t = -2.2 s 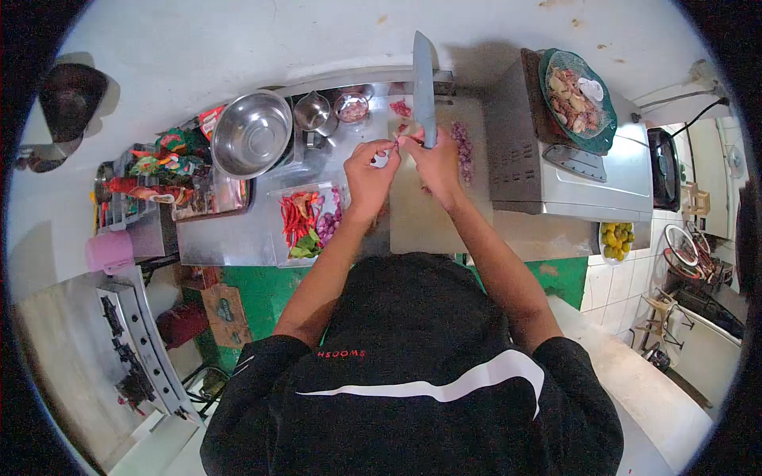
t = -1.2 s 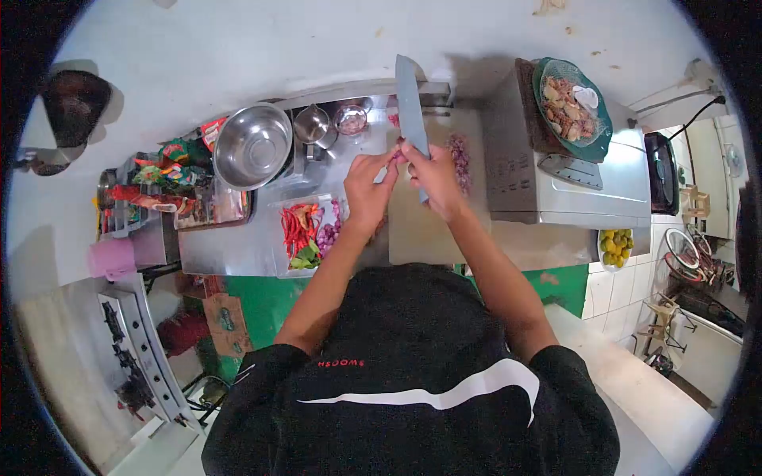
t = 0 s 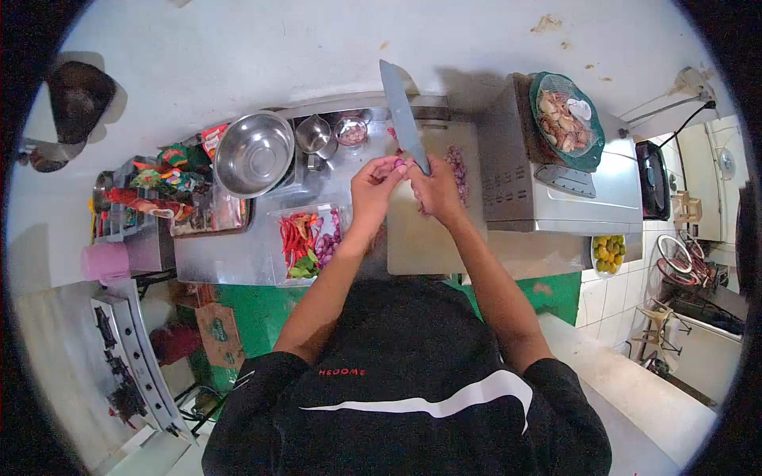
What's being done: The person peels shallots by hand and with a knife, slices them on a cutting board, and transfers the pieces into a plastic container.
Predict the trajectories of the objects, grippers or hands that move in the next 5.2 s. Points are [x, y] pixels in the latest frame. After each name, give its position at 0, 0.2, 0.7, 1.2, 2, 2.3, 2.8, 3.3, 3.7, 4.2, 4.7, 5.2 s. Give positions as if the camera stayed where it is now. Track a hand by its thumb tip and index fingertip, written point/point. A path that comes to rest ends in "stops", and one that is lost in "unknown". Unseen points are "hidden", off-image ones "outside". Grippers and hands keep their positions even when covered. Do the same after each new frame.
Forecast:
large kitchen knife: [405, 123] [407, 120] [394, 125] [400, 121] [422, 193] [422, 192] [430, 183] [436, 189] [427, 178] [425, 178] [448, 179] [438, 200]
small purple shallot: [399, 167] [396, 163] [360, 173] [362, 175] [400, 170] [397, 174] [407, 172] [410, 175] [401, 169] [388, 166] [418, 178] [419, 192]
left hand: [402, 170]/[399, 157] [394, 168]/[395, 160] [360, 174]/[361, 170] [362, 176]/[360, 169] [400, 176]/[397, 168] [397, 177]/[394, 169] [405, 180]/[403, 170] [412, 182]/[408, 174] [399, 176]/[397, 167] [386, 171]/[386, 163] [419, 179]/[418, 178] [418, 192]/[420, 187]
right hand: [407, 167]/[409, 174] [406, 164]/[410, 170] [408, 155]/[412, 152] [405, 147]/[418, 150] [439, 229]/[446, 224] [440, 229]/[449, 222] [452, 220]/[454, 215] [454, 221]/[456, 217] [446, 211]/[450, 211] [437, 207]/[444, 206] [458, 211]/[459, 218] [447, 223]/[452, 233]

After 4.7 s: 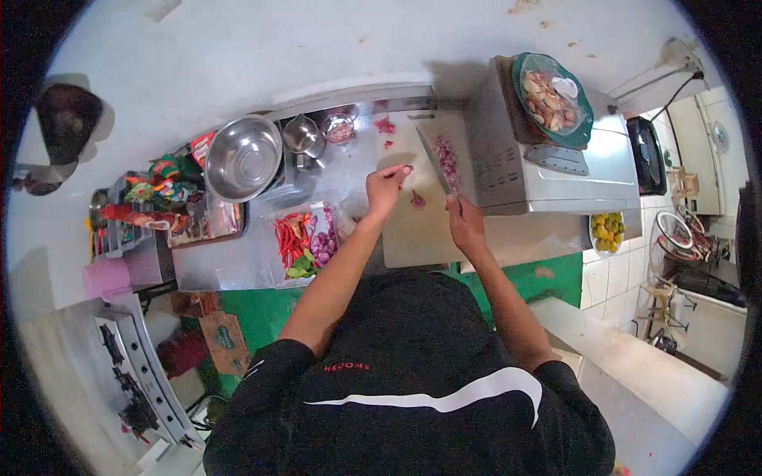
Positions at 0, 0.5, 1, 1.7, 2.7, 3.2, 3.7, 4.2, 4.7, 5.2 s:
large kitchen knife: [437, 168] [429, 190] [428, 192] [431, 166] [393, 179] [375, 183] [382, 173] [356, 181] [368, 177] [386, 171]
small purple shallot: [407, 169] [410, 183] [410, 184] [406, 160] [353, 163] [337, 172] [341, 170] [322, 172] [327, 170] [345, 166]
left hand: [408, 169]/[407, 169] [409, 183]/[411, 178] [408, 186]/[410, 182] [405, 168]/[404, 162] [355, 165]/[353, 158] [335, 176]/[335, 171] [336, 184]/[334, 178] [327, 178]/[325, 165] [343, 167]/[343, 157] [363, 161]/[361, 148]
right hand: [450, 198]/[451, 206] [441, 211]/[447, 221] [438, 213]/[443, 220] [448, 199]/[450, 207] [422, 218]/[430, 205] [401, 228]/[410, 213] [400, 217]/[408, 204] [384, 225]/[393, 211] [403, 220]/[413, 206] [422, 211]/[434, 194]

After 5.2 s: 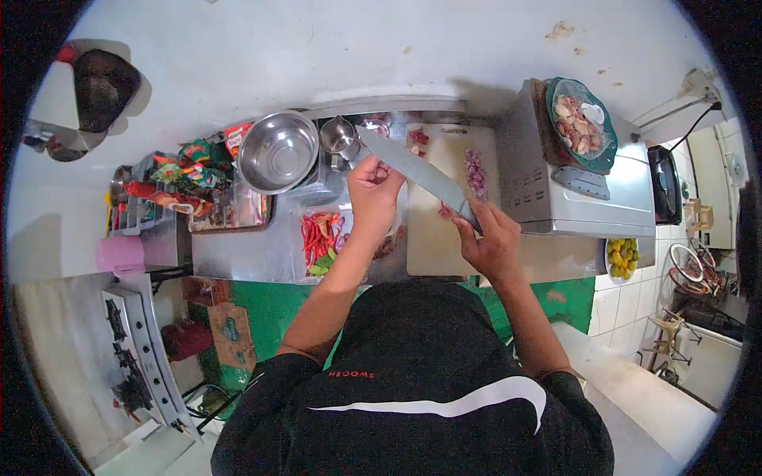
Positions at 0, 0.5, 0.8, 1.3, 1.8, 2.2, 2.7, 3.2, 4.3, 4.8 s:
large kitchen knife: [426, 177] [449, 151] [428, 171] [443, 159] [433, 156] [434, 157] [417, 167] [432, 159] [439, 169] [443, 106]
small purple shallot: [388, 168] [411, 156] [394, 161] [407, 145] [406, 146] [405, 149] [392, 157] [404, 153] [408, 154] [420, 164]
right hand: [457, 218]/[469, 203] [472, 201]/[482, 188] [461, 212]/[469, 195] [467, 198]/[477, 185] [459, 198]/[468, 184] [454, 199]/[462, 189] [445, 211]/[452, 198] [453, 200]/[461, 190] [452, 201]/[459, 194] [432, 165]/[432, 164]

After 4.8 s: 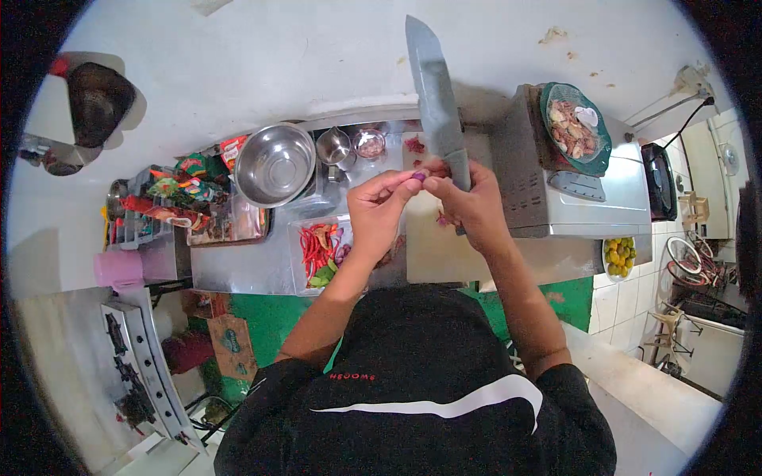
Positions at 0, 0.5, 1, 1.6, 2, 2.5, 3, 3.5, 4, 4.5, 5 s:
large kitchen knife: [441, 119] [436, 133] [446, 162] [463, 162] [478, 163] [475, 171] [460, 215] [461, 224] stops
small purple shallot: [419, 177] [419, 185] [426, 202] [443, 200] [453, 202] [445, 195] [436, 202] [449, 206] [444, 207] [444, 209] [447, 212]
left hand: [415, 183]/[417, 173] [409, 188]/[416, 181] [426, 212]/[425, 199] [444, 210]/[441, 201] [457, 207]/[452, 210] [448, 203]/[446, 196] [442, 210]/[438, 208] [451, 208]/[450, 208] [445, 209]/[445, 207] stops
right hand: [431, 178]/[431, 176] [431, 175]/[431, 184] [437, 192]/[436, 203] [452, 192]/[451, 205] [462, 196]/[462, 205] [477, 202]/[474, 213] [469, 237]/[472, 248] stops

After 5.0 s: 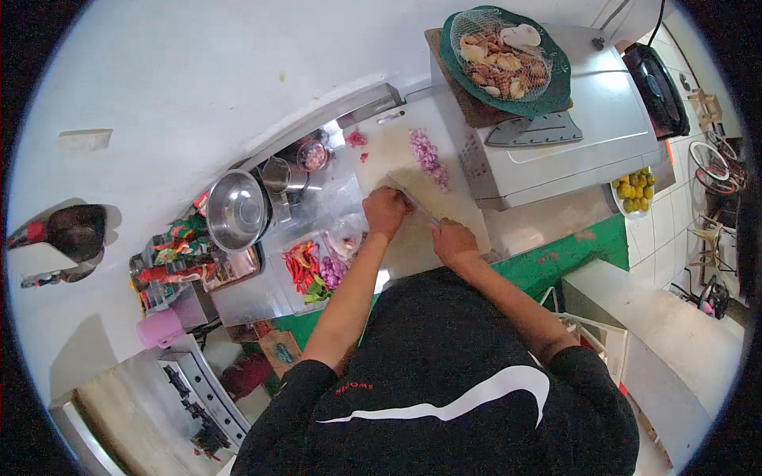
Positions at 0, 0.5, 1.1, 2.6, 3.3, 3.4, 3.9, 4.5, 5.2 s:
large kitchen knife: [419, 207] [418, 203] [418, 202] [412, 186] [440, 216] [435, 210] [407, 185] [421, 200] [347, 355]
left hand: [405, 200]/[400, 200] [405, 199]/[400, 200] [401, 200]/[401, 196] [394, 208]/[390, 203] [334, 278]/[328, 272] [329, 282]/[323, 276] [319, 282]/[313, 275] [348, 247]/[346, 236] [390, 215]/[393, 202]
right hand: [432, 227]/[443, 231] [432, 223]/[442, 227] [430, 221]/[440, 225] [433, 209]/[444, 211] [457, 241]/[468, 233] [452, 235]/[464, 225] [425, 208]/[437, 197] [416, 210]/[440, 212] [376, 447]/[370, 444]

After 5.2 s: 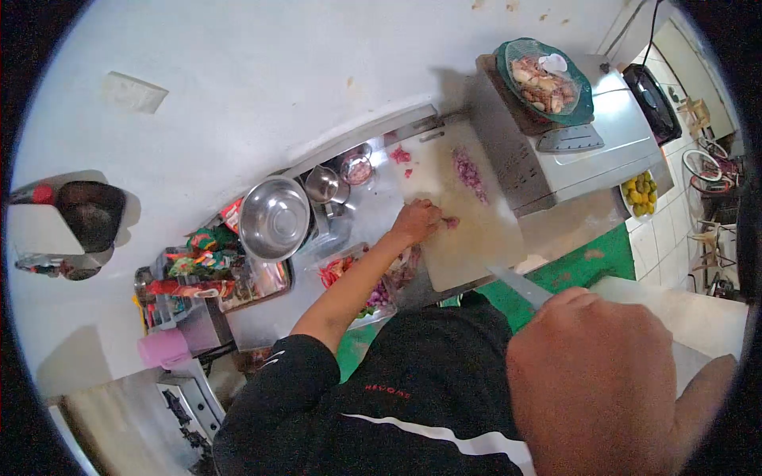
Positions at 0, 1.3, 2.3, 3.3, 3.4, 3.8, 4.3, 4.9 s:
large kitchen knife: [519, 284] [484, 214] [449, 188] [441, 190] [440, 190] [440, 183] [448, 183] [450, 176]
left hand: [436, 228]/[438, 215] [451, 223]/[450, 218] [456, 232]/[454, 220] [440, 225]/[442, 217] [440, 223]/[440, 215] [438, 223]/[436, 213] [437, 218]/[438, 207] [442, 218]/[439, 206]
right hand: [562, 375]/[555, 376] [493, 246]/[502, 247] [465, 225]/[464, 228] [447, 228]/[452, 233] [445, 225]/[451, 231] [443, 219]/[450, 227] [449, 214]/[454, 220] [453, 213]/[453, 221]

